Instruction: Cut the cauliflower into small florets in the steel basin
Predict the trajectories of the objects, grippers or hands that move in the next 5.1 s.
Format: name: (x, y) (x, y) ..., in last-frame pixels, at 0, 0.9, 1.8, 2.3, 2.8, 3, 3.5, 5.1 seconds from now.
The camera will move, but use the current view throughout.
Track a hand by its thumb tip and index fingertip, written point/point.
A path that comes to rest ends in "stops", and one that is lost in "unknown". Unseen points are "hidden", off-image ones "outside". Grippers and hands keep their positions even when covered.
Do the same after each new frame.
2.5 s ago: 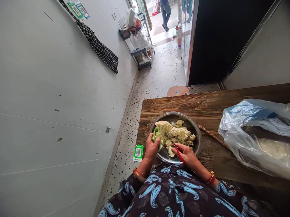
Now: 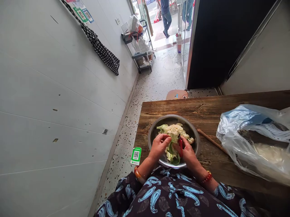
red-handled scissors: (180, 143) (182, 149) (179, 145) (182, 148) (182, 147) (180, 146) (180, 144) hidden
cauliflower stalk with green leaves: (172, 142) (173, 148) (169, 143) (172, 145) (173, 144) (173, 144) (171, 139) (172, 136)
left hand: (170, 138)/(171, 139) (170, 138)/(168, 141) (169, 136)/(166, 135) (169, 138)/(168, 137) (168, 138)/(165, 134) (170, 140)/(167, 135) (168, 138)/(168, 134) (170, 135)/(169, 132)
right hand: (173, 143)/(175, 136) (174, 147)/(172, 142) (173, 147)/(178, 138) (176, 147)/(172, 143) (175, 147)/(176, 141) (174, 149)/(179, 138) (178, 148)/(183, 137) unknown

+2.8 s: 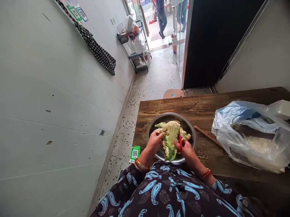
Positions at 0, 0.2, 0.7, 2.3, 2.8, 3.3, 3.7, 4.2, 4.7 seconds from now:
cauliflower stalk with green leaves: (171, 139) (171, 139) (170, 134) (170, 131) (170, 132) (170, 134) (171, 136) stops
right hand: (174, 141)/(174, 136) (172, 143)/(177, 133) (177, 142)/(180, 132) unknown

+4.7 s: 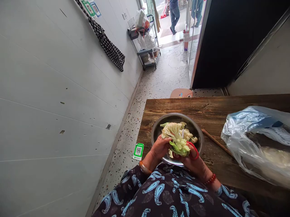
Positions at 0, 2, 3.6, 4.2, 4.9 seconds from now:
red-handled scissors: (190, 146) hidden (192, 151) (183, 151) (148, 149)
cauliflower stalk with green leaves: (177, 140) (172, 135) (160, 137) (139, 134) (123, 147)
left hand: (172, 138)/(174, 133) (174, 140)/(172, 133) (161, 137)/(158, 132) (135, 131)/(135, 130) (120, 143)/(120, 146)

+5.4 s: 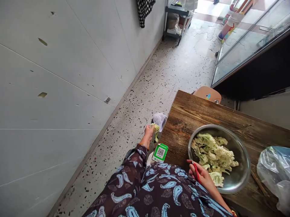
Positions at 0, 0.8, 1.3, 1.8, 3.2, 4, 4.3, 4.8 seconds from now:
red-handled scissors: (195, 169) (210, 172) (260, 193) (266, 197) hidden outside outside (289, 189)
large cauliflower chunk: (222, 156) (222, 156) (222, 156) (222, 156) (249, 161) (272, 170) (276, 172) outside
right hand: (190, 165)/(186, 162) (208, 168)/(199, 162) (262, 186)/(244, 174) (270, 192)/(250, 178) unknown

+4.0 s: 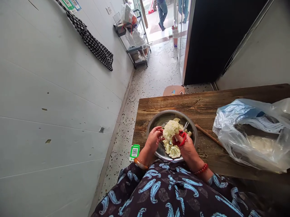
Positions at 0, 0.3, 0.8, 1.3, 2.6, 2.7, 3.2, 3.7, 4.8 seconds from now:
red-handled scissors: (183, 136) (180, 135) (179, 137) (182, 135) (183, 136) (183, 135) (180, 150) (178, 147) (181, 136)
large cauliflower chunk: (172, 129) (170, 129) (171, 129) (173, 129) (175, 133) (175, 133) (186, 146) stops
small cauliflower floret: hidden hidden hidden hidden (161, 137) (161, 137) (162, 138) (162, 136) (167, 135)
left hand: (163, 130)/(163, 128) (165, 131)/(169, 131) (169, 133)/(170, 132) (170, 134)/(170, 133) (163, 136)/(160, 134) (163, 136)/(160, 134) (164, 134)/(162, 133) (165, 136)/(164, 136) (169, 138)/(167, 131)
right hand: (175, 133)/(179, 131) (173, 134)/(177, 132) (173, 133)/(173, 132) (175, 131)/(175, 130) (179, 136)/(181, 128) (180, 137)/(181, 128) (174, 149)/(171, 142) (172, 143)/(168, 146) (173, 137)/(175, 132)

